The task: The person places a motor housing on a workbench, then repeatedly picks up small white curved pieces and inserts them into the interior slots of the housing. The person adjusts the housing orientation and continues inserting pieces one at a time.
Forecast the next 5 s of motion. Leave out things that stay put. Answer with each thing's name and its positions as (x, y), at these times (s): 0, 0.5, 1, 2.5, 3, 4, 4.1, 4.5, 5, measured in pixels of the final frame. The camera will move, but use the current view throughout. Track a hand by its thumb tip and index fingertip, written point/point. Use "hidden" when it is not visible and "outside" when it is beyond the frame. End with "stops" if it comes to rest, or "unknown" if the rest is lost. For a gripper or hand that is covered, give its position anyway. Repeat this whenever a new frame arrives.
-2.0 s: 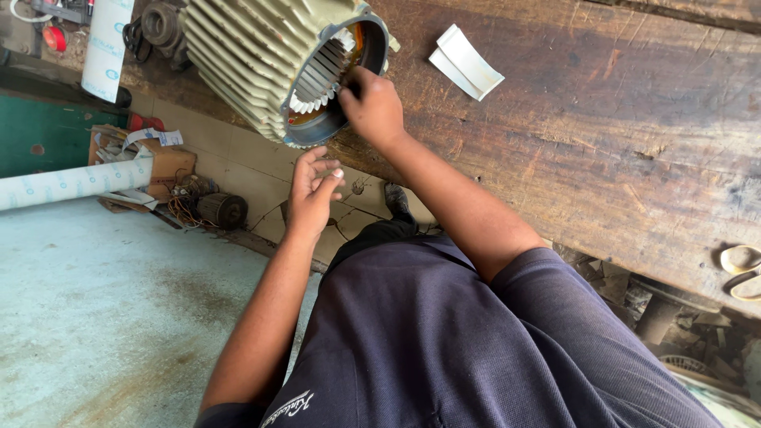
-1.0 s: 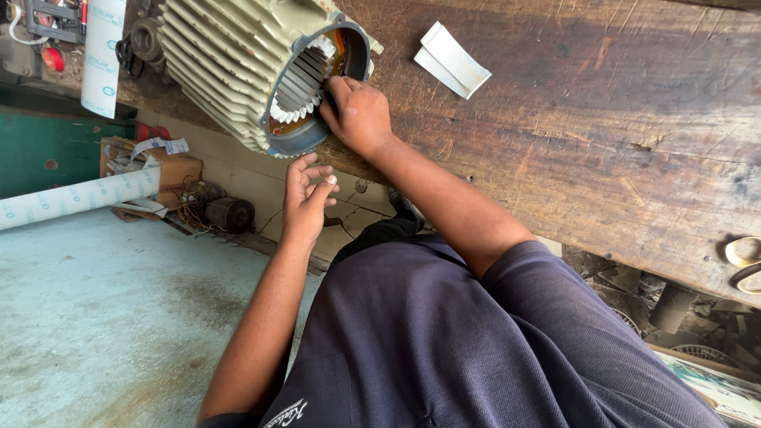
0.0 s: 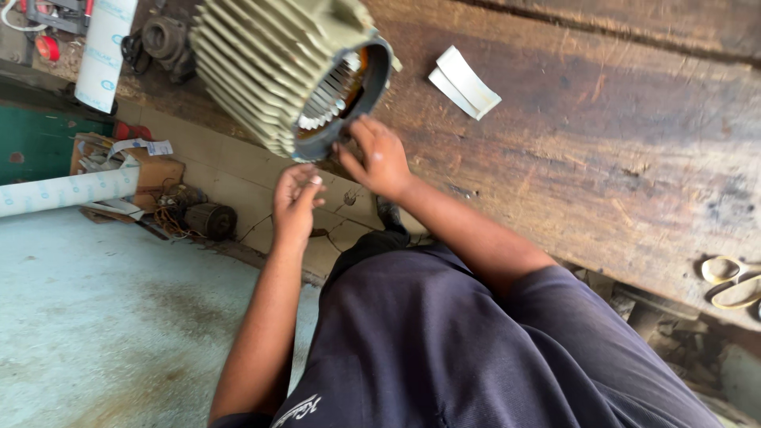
green finned motor housing: (294, 71) (305, 50) (310, 47) (328, 54) (328, 54) (329, 44) (330, 45) (335, 41) (306, 42)
left hand: (316, 180)/(308, 166) (306, 134)/(253, 69) (354, 155)/(300, 129) (347, 92)/(355, 98) (352, 89)/(360, 94) (262, 99)/(285, 109) (266, 94)/(287, 107) outside (249, 106)/(230, 65)
right hand: (339, 149)/(347, 132) (317, 161)/(321, 124) (415, 112)/(416, 86) (352, 166)/(341, 152) (358, 168)/(364, 141) outside (417, 0)/outside (342, 154)/(370, 118) (326, 179)/(340, 150)

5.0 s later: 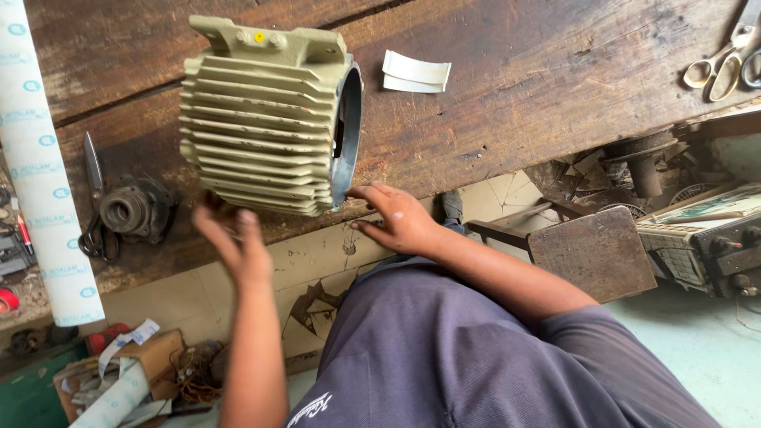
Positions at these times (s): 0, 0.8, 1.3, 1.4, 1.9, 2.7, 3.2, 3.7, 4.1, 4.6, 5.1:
white curved insulation strip: hidden (409, 69) (411, 141) (414, 146) (418, 166) (421, 171) (415, 171) stops
left hand: (249, 212)/(204, 191) (397, 197)/(397, 188) (398, 148)/(404, 148) (403, 153)/(406, 152) (400, 168)/(400, 164) (406, 176)/(404, 170) (404, 176)/(401, 172) (401, 178)/(397, 173) (398, 173)/(395, 171) stops
right hand: (356, 226)/(350, 194) (417, 74)/(412, 46) (432, 141)/(434, 133) (437, 155)/(428, 144) (434, 176)/(412, 154) (430, 182)/(413, 161) (427, 178)/(409, 160) (425, 186)/(407, 161) stops

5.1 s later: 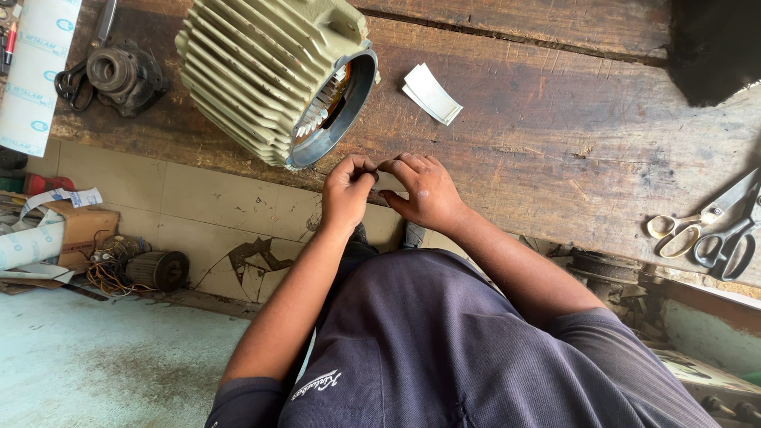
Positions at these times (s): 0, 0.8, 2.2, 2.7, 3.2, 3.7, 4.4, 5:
white curved insulation strip: (388, 182) (388, 177) (383, 172) (384, 172) (387, 169) (387, 164) (384, 167) (399, 151)
left hand: (373, 174)/(374, 170) (375, 173)/(374, 170) (370, 165)/(369, 160) (370, 167)/(369, 162) (371, 168)/(371, 161) (369, 172)/(371, 158) (371, 171)/(366, 162) (408, 199)/(403, 181)
right hand: (384, 197)/(383, 167) (389, 188)/(385, 159) (381, 187)/(378, 156) (381, 186)/(379, 156) (383, 181)/(381, 156) (380, 175)/(382, 151) (375, 175)/(377, 158) (386, 148)/(398, 116)

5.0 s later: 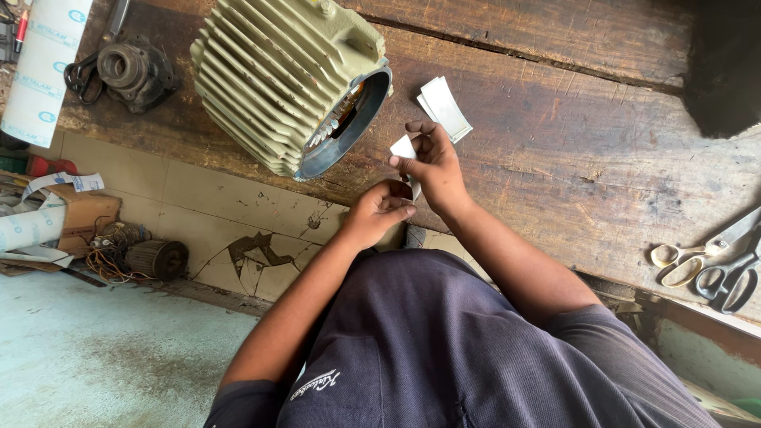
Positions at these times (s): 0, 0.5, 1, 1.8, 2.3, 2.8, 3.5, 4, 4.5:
white curved insulation strip: (407, 163) (413, 164) (391, 178) (391, 177) (394, 176) (391, 178) (389, 178) (395, 179) (395, 184)
left hand: (413, 210)/(409, 191) (394, 188)/(391, 186) (378, 173)/(380, 167) (381, 172)/(381, 168) (383, 169)/(384, 165) (381, 178)/(384, 168) (383, 174)/(385, 168) (389, 169)/(389, 167) (386, 175)/(388, 166)
right hand: (394, 160)/(408, 128) (414, 142)/(425, 119) (394, 191)/(390, 162) (397, 191)/(391, 163) (388, 191)/(386, 162) (387, 196)/(383, 165) (385, 194)/(382, 165) (388, 195)/(386, 166) (383, 199)/(387, 171)

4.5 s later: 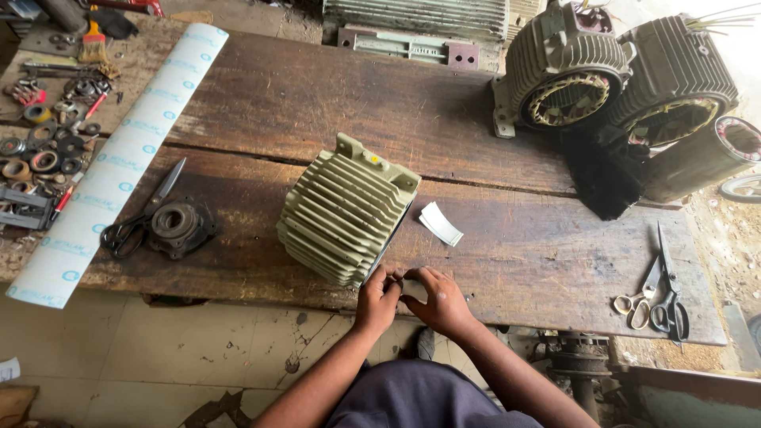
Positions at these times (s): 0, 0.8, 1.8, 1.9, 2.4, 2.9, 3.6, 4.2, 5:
white curved insulation strip: (411, 288) (415, 296) (426, 287) (431, 284) (441, 291) (430, 277) (381, 246) (376, 247) hidden
left hand: (399, 283)/(400, 275) (403, 291)/(404, 287) (406, 282)/(412, 276) (411, 288)/(415, 275) (424, 299)/(423, 282) (413, 280)/(411, 271) (381, 315)/(381, 308) (378, 322)/(379, 317) (382, 324)/(385, 320)
right hand: (406, 301)/(407, 276) (409, 310)/(410, 283) (419, 296)/(422, 277) (424, 294)/(426, 274) (441, 302)/(441, 282) (432, 282)/(432, 268) (377, 250)/(377, 240) (366, 248)/(367, 232) (368, 250)/(366, 237)

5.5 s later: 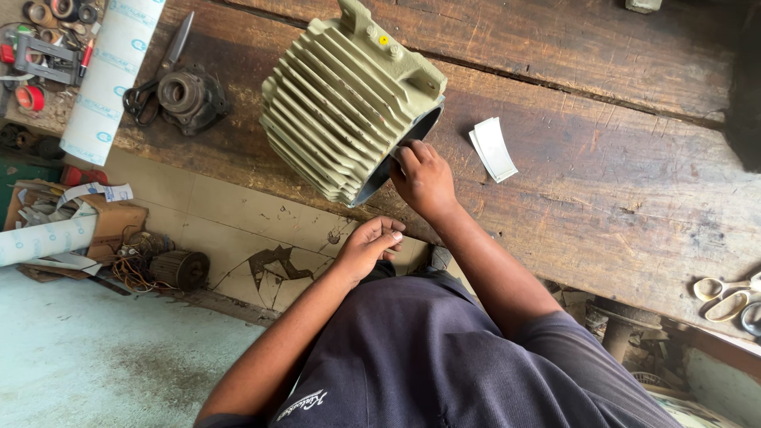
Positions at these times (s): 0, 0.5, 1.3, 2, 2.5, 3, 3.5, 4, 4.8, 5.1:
white curved insulation strip: hidden (399, 156) (387, 151) (389, 147) (384, 143) (385, 144) (381, 143) (379, 143) hidden hidden
left hand: (396, 235)/(401, 231) (403, 233)/(408, 229) (413, 235)/(416, 229) (399, 219)/(401, 213) (393, 224)/(396, 219) (391, 217)/(391, 205) (397, 201)/(369, 159) (395, 202)/(365, 162) stops
right hand: (393, 164)/(400, 154) (405, 178)/(410, 168) (385, 166)/(392, 151) (403, 168)/(400, 159) (395, 159)/(386, 145) (389, 146)/(392, 138) (385, 144)/(387, 135) (381, 140)/(383, 129) stops

